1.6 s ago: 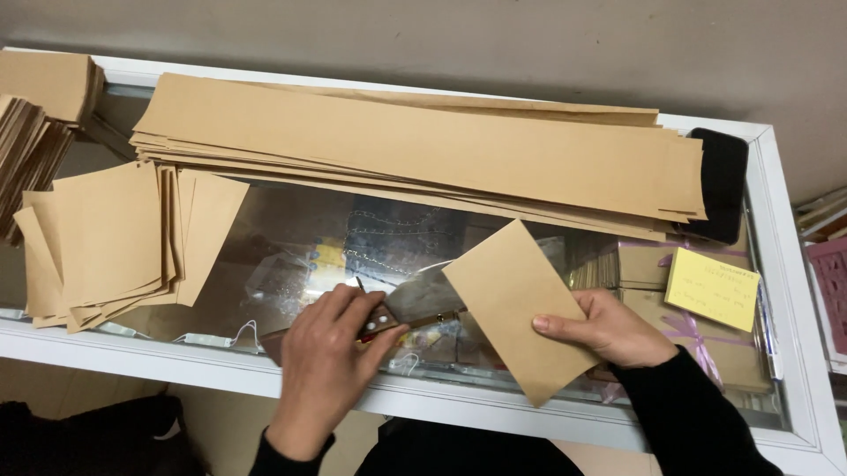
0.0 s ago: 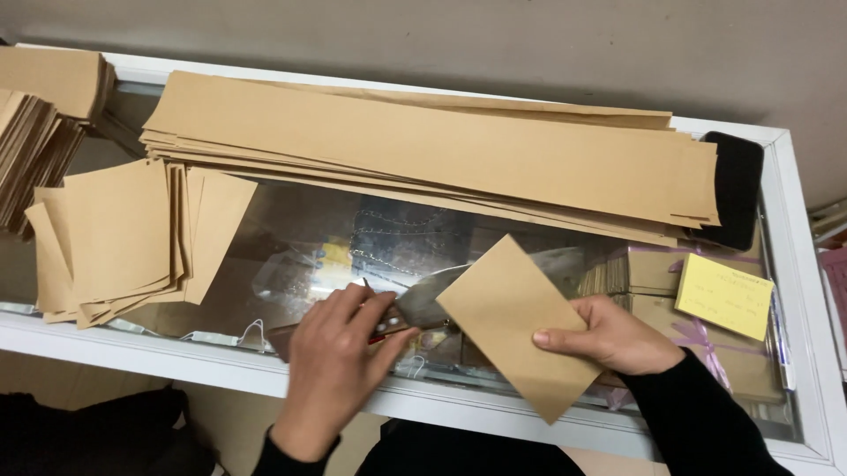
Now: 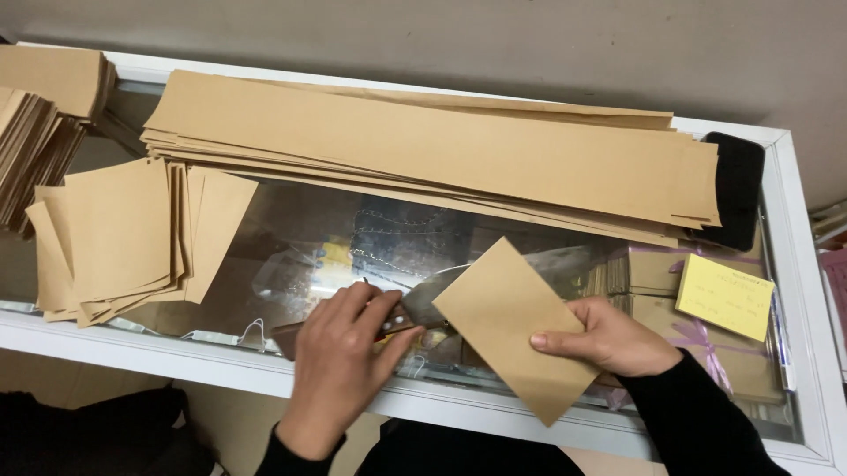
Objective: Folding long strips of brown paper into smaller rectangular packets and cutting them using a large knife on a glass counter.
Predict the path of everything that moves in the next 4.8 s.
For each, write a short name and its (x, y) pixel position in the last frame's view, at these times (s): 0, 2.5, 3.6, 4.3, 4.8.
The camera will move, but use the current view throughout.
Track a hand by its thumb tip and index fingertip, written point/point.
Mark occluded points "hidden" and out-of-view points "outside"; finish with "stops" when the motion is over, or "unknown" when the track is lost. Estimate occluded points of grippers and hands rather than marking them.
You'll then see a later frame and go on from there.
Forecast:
large knife with wooden handle: (423, 303) (284, 344) (250, 298) stops
small rectangular brown paper packet: (519, 331) (506, 291) (384, 277) (135, 228) (135, 228)
left hand: (420, 332)/(398, 297) (286, 379)/(250, 365) (353, 311)/(307, 254) (222, 283)/(198, 245) (264, 309)/(237, 256)
right hand: (536, 343)/(524, 338) (523, 294)/(507, 278) (459, 308)/(443, 293) unknown

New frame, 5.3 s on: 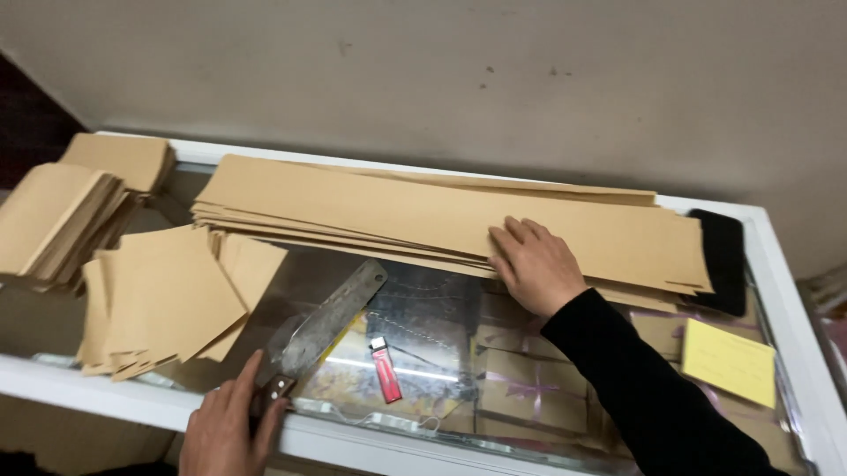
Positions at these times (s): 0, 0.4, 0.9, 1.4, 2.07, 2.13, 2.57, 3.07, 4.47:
long brown paper strip: (447, 219) (448, 223) (449, 212) (439, 210) (504, 254) (514, 264) (600, 342) (567, 328) (552, 348)
left hand: (283, 404)/(259, 352) (281, 389)/(267, 355) (430, 375)/(428, 340) (435, 370)/(430, 339) (528, 367)/(536, 356) (533, 351)/(545, 361) (323, 254)/(336, 236) (465, 329)/(487, 278) (599, 431)/(602, 386)
right hand: (493, 258)/(494, 231) (490, 263)/(494, 242) (613, 254)/(656, 226) (649, 230)/(664, 231) (717, 302)/(692, 291) (727, 324)/(696, 314) (828, 442)/(799, 448) (648, 383)/(634, 387) (635, 407)/(631, 419)

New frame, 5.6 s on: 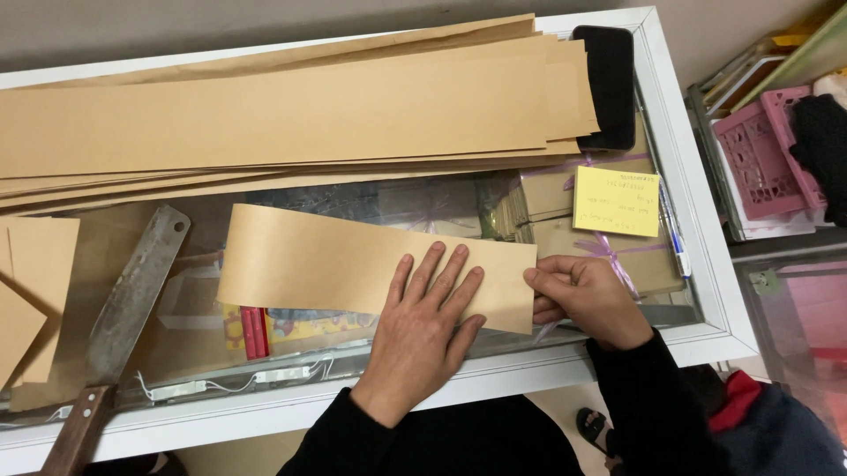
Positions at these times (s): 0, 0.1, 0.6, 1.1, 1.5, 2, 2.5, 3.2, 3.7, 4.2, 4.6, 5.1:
long brown paper strip: (377, 268) (377, 268) (377, 269) (377, 269) (377, 268) (473, 267) (490, 271) (482, 268) stops
red lighter: (254, 328) (254, 328) (254, 328) (254, 328) (254, 328) (254, 328) (254, 328) (254, 328) (254, 328) (254, 328) (254, 328) (219, 340)
left hand: (482, 318)/(481, 271) (482, 318)/(481, 271) (482, 317)/(481, 272) (484, 319)/(480, 273) (483, 319)/(481, 274) (470, 309)/(460, 255) (379, 306)/(375, 251) (353, 308)/(346, 249) (355, 308)/(344, 250) (357, 310)/(341, 251) (325, 289)/(328, 241) (223, 362)/(211, 311)
right hand: (526, 273)/(522, 282) (526, 273)/(524, 283) (527, 273)/(524, 282) (526, 273)/(525, 282) (527, 273)/(525, 282) (607, 260)/(617, 279) (624, 260)/(630, 275) (623, 260)/(625, 271) (623, 259)/(622, 265) (506, 240)/(511, 240) (342, 272)/(345, 248) (341, 285)/(345, 257)

